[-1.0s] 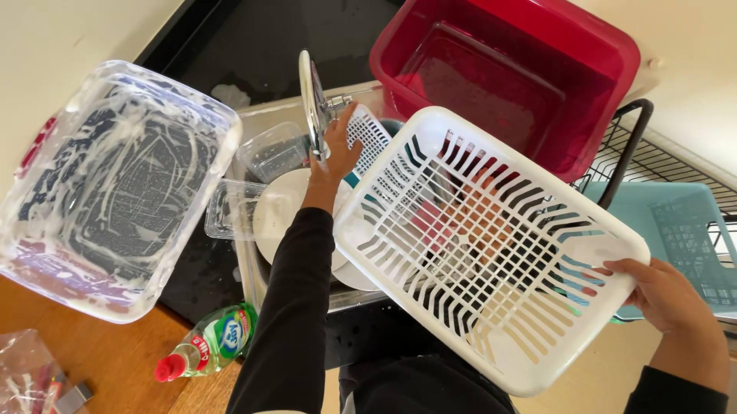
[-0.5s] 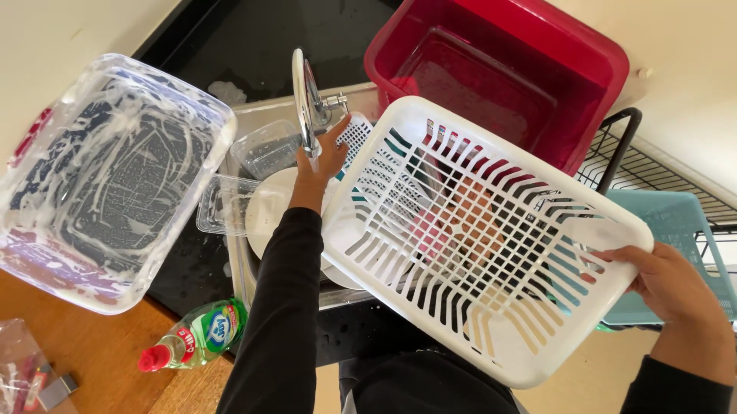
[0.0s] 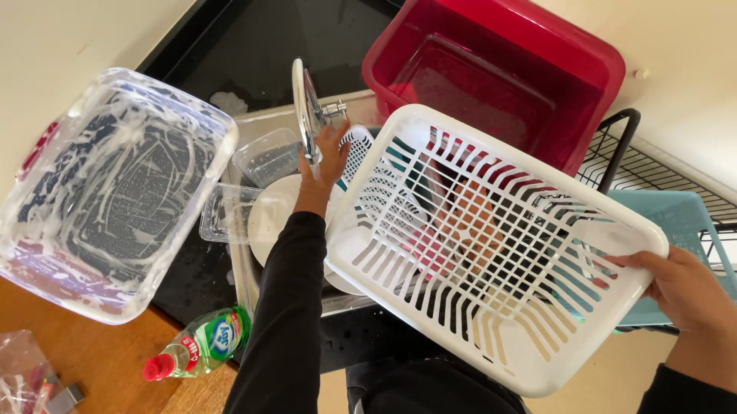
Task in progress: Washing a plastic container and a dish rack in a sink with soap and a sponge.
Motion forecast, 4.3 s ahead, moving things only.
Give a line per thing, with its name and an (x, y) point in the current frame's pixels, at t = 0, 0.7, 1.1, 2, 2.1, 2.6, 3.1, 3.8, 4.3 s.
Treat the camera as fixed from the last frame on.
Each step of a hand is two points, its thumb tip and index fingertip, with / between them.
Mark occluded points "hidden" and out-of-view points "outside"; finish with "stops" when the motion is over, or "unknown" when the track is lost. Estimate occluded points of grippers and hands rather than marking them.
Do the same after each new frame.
white slotted plastic basket: (486, 241) (491, 241) (484, 236) (340, 198) (310, 223) (184, 257) (204, 224) (414, 241) (423, 234)
pink sponge: (431, 250) (431, 250) (431, 250) (431, 250) (431, 250) (441, 242) (458, 255) (363, 237) (336, 232)
left hand: (348, 145)/(348, 121) (342, 105)/(349, 108) (346, 98)/(354, 100) (204, 322)/(184, 300) (166, 340)/(143, 321) (53, 374)/(8, 353) (105, 316)/(102, 280) (246, 307)/(238, 284) (263, 288)/(254, 262)
right hand: (629, 258)/(621, 252) (627, 262)/(621, 256) (625, 249)/(618, 240) (565, 78)/(554, 49) (577, 101)/(555, 54) (439, 270)/(448, 245) (443, 302)/(439, 256) (335, 284)/(325, 260) (324, 278)/(314, 254)

